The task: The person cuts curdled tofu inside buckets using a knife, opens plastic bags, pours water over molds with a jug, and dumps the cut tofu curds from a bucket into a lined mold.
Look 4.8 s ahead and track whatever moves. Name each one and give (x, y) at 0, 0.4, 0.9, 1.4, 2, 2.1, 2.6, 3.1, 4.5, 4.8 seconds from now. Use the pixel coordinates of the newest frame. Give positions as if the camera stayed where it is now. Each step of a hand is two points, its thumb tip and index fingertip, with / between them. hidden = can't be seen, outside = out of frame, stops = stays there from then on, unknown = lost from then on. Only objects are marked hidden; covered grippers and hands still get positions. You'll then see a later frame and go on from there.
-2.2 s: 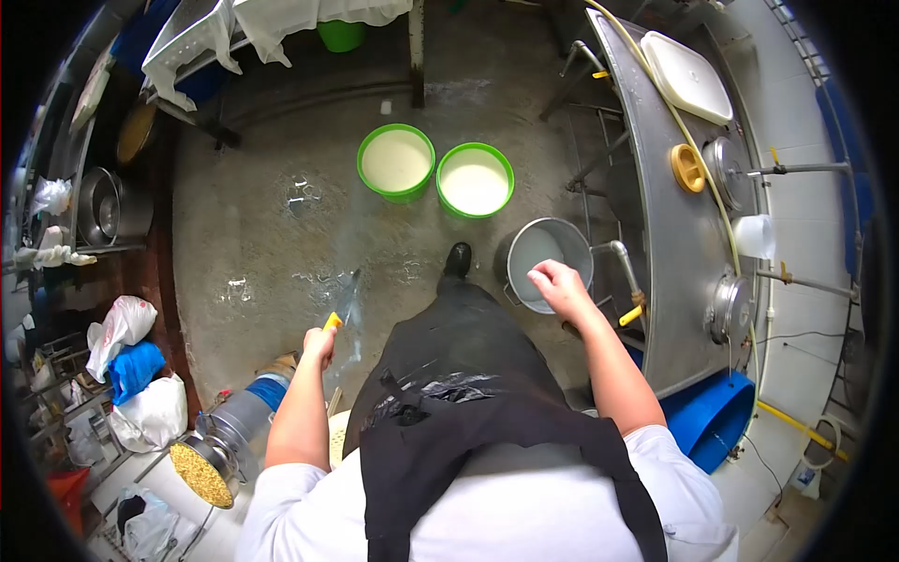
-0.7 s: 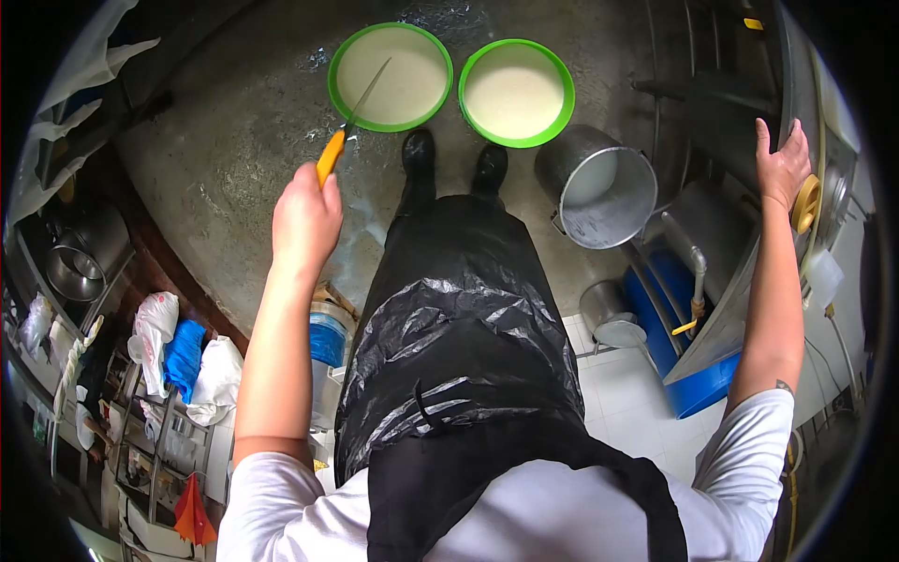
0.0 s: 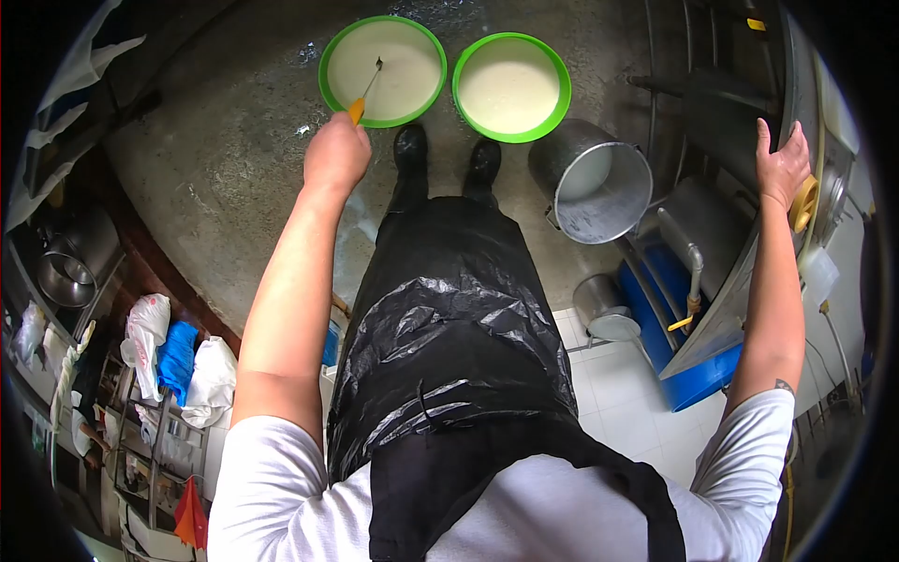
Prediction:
yellow-handled knife: (364, 96) (356, 108) (505, 113) (522, 110) (510, 119) (519, 88) hidden hidden hidden hidden
left hand: (358, 123)/(345, 124) (343, 159)/(326, 162) (487, 153)/(471, 148) (518, 139)/(501, 136) (471, 170)/(453, 152) (459, 147)/(452, 133) unknown
right hand: (763, 117)/(797, 117) (763, 116)/(797, 116) (767, 128)/(802, 128) (766, 130)/(804, 130) (769, 121)/(802, 123) (772, 121)/(805, 121) (775, 128)/(810, 128) (772, 133)/(810, 129) (194, 424)/(186, 417) (161, 388)/(158, 376)

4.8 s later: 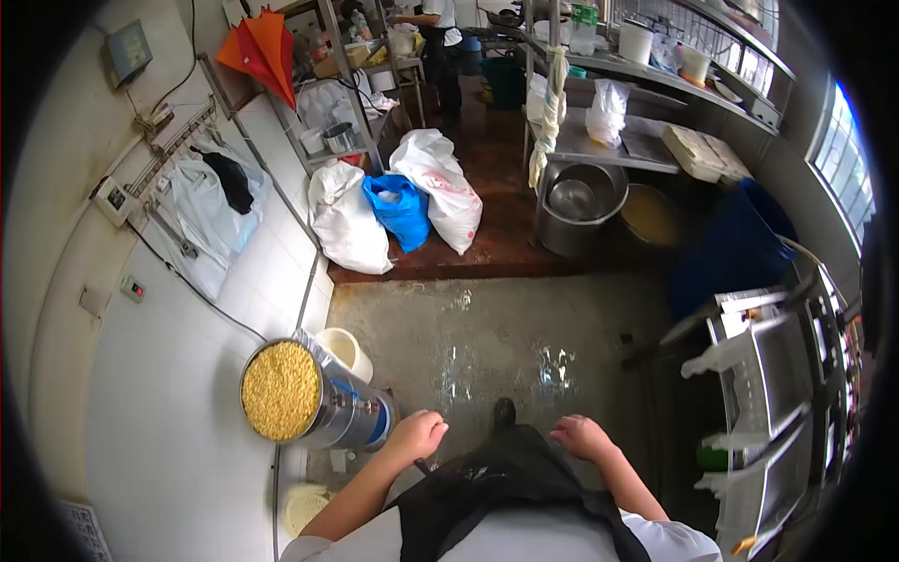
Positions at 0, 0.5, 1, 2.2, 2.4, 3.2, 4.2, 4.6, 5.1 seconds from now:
blue smartphone with charging cable: hidden hidden hidden (306, 65) (306, 65) (309, 76) (328, 56) (341, 61) (331, 58)
left hand: (446, 424)/(439, 425) (410, 320)/(402, 318) (360, 260)/(355, 267) (311, 77)/(302, 73) (311, 70)/(303, 68) (316, 74)/(312, 76) (334, 52)/(327, 56) (347, 58)/(343, 57) (306, 74)/(304, 76)
right hand: (554, 431)/(559, 427) (491, 273)/(500, 271) (491, 258)/(500, 262) (397, 146)/(402, 149) (401, 150)/(406, 151) (385, 155)/(392, 157) (393, 158)/(400, 159) stops

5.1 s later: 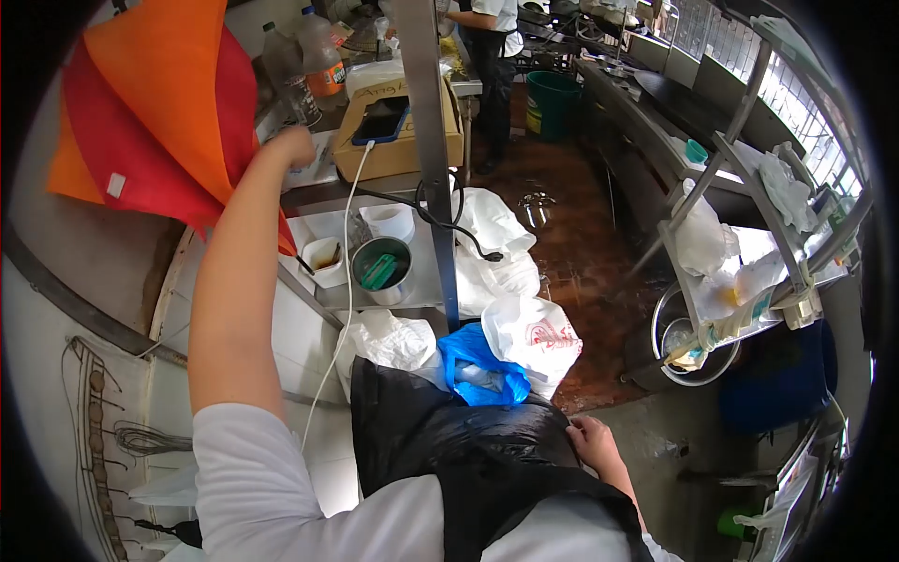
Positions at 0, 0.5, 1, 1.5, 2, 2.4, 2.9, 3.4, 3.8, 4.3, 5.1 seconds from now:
pack of plastic bags with blue print: (317, 155) (317, 155) (308, 145) (285, 112) (288, 104) (363, 170) (601, 373) (706, 463) (728, 469) (765, 416) (769, 316)
left hand: (304, 150)/(300, 151) (291, 166)/(297, 166) (294, 154)/(297, 147) (254, 98)/(251, 90) (245, 88)/(245, 87) (219, 78)/(243, 98) (632, 314)/(630, 310) (715, 454)/(710, 445) (747, 438)/(743, 432) (773, 388)/(771, 388) (788, 284)/(772, 279)
right hand: (571, 425)/(576, 419) (567, 421)/(571, 412) (566, 423)/(569, 416) (557, 412)/(560, 405) (543, 400)/(547, 391) (529, 366)/(548, 313) (594, 417)/(602, 382) (695, 491)/(695, 485) (718, 510)/(720, 498) (755, 466)/(757, 459) (778, 389)/(776, 385)

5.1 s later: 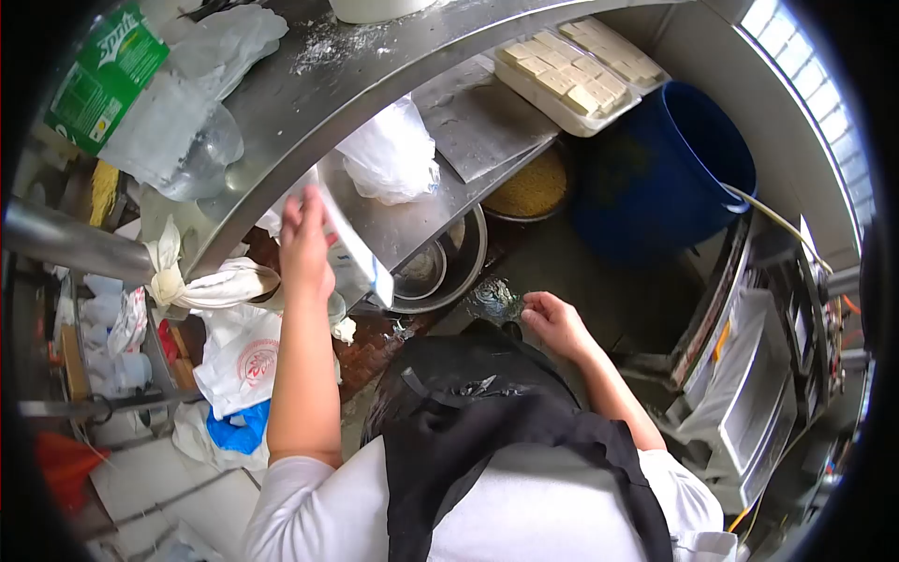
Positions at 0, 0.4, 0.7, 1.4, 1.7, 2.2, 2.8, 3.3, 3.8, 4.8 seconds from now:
pack of plastic bags with blue print: (351, 246) (365, 227) (359, 217) (349, 233) (350, 231) (355, 226) (364, 215) stops
clear plastic bag: hidden hidden hidden hidden hidden (323, 260) (397, 250) (466, 232) (440, 228) (482, 284)
left hand: (310, 187)/(311, 188) (382, 269)/(372, 256) (364, 241)/(359, 249) (381, 277)/(379, 267) (368, 266)/(363, 256) (324, 265)/(324, 271) (461, 282)/(455, 257) (403, 252)/(367, 215) (414, 235)/(412, 245) (450, 265)/(448, 278)
right hand: (526, 310)/(528, 295) (557, 257)/(555, 244) (515, 261)/(512, 247) (395, 283)/(378, 236) (403, 293)/(393, 265) (386, 305)/(382, 256) (453, 207)/(442, 213) (520, 195)/(499, 205) (496, 238)/(500, 220) (487, 253)/(494, 248)

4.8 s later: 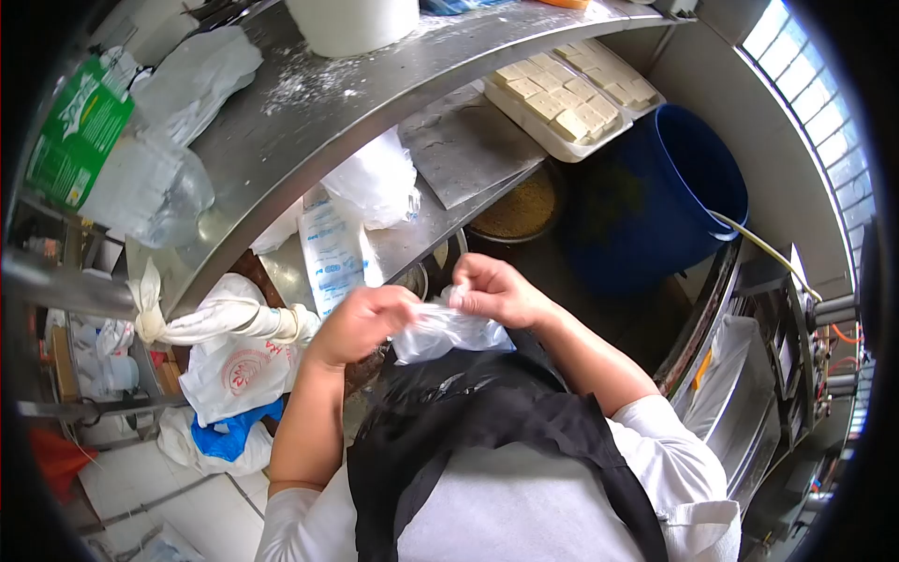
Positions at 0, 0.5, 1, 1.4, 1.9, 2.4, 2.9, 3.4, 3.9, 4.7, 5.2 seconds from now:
clear plastic bag: (447, 329) (457, 311) (432, 308) (460, 300) (447, 288) (392, 295) (393, 306) (398, 197) (400, 203) (391, 215) (384, 208)
bundle of opened plastic bags: (374, 180) (374, 180) (374, 180) (406, 185) (393, 184) (364, 189) (364, 189) hidden hidden hidden hidden
left hand: (415, 312)/(414, 321) (389, 310)/(401, 317) (323, 110)/(309, 99) (392, 132)/(379, 114) (351, 169)/(332, 143) (345, 270)/(360, 270) (304, 274)/(313, 269) (340, 165)/(327, 160) (347, 202)/(351, 195) (388, 232)/(372, 204) (351, 295)/(339, 286)
right hand: (453, 298)/(462, 291) (480, 227)/(469, 245) (463, 289)/(462, 302) (506, 291)/(503, 305) (500, 269)/(498, 283) (449, 251)/(444, 253) (439, 265)/(436, 268) (416, 154)/(417, 163) (420, 184)/(423, 166) (403, 221)/(407, 187) (478, 275)/(479, 272)

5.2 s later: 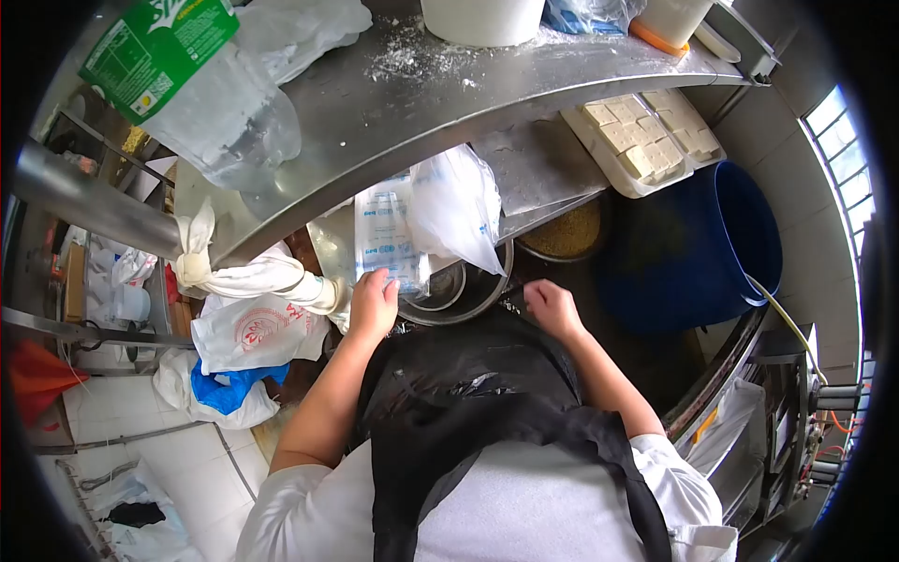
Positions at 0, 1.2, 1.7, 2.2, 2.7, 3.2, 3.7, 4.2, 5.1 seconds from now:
clear plastic bag: hidden hidden hidden (357, 261) (453, 301) (494, 290) (513, 308) (511, 307) (488, 320)
left hand: (397, 279)/(386, 268) (395, 283)/(393, 280) (383, 280)/(378, 277) (334, 251)/(338, 254) (419, 280)/(419, 277) (448, 302)/(442, 307) (493, 322)/(488, 314) (493, 306)/(475, 314) (428, 252)/(446, 275)
right hand: (527, 289)/(527, 285) (511, 317)/(510, 309) (513, 312)/(512, 305) (492, 307)/(492, 300) (493, 280)/(464, 312) (542, 265)/(533, 259) (516, 298)/(521, 288) (508, 327)/(511, 315) (519, 323)/(514, 322)

